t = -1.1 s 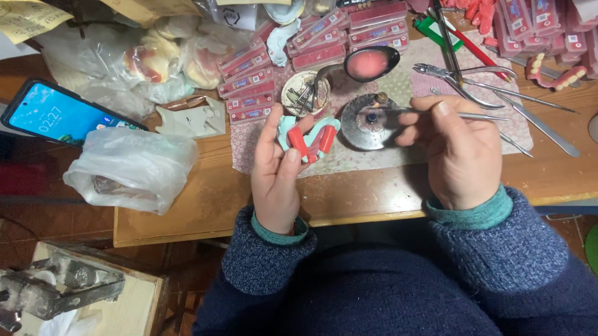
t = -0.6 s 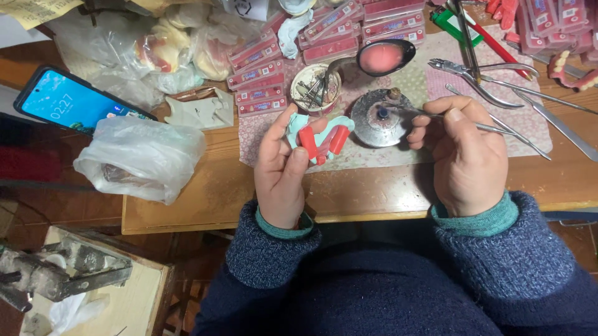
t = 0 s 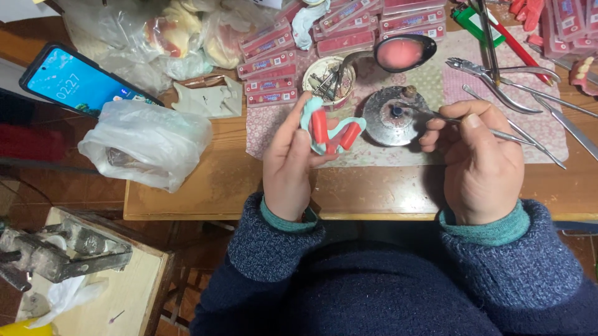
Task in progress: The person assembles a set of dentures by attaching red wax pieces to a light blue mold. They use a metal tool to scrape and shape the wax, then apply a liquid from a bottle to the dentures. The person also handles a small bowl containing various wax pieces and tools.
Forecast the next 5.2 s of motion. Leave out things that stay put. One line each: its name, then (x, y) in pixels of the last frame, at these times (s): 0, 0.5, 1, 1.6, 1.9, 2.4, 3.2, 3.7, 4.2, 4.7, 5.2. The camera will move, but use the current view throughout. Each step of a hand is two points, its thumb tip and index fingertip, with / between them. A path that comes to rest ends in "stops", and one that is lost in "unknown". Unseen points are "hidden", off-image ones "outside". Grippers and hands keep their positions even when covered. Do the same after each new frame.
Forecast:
left hand: (303, 130)/(306, 97) (344, 157)/(300, 95) (354, 158)/(315, 103) (352, 156)/(319, 102) (354, 156)/(321, 102) (352, 158)/(319, 103) (351, 159)/(317, 108) stops
right hand: (473, 117)/(453, 111) (471, 116)/(451, 110) (468, 117)/(449, 111) (471, 116)/(447, 112) (471, 115)/(447, 116) (471, 116)/(447, 116) (464, 118)/(441, 114) stops

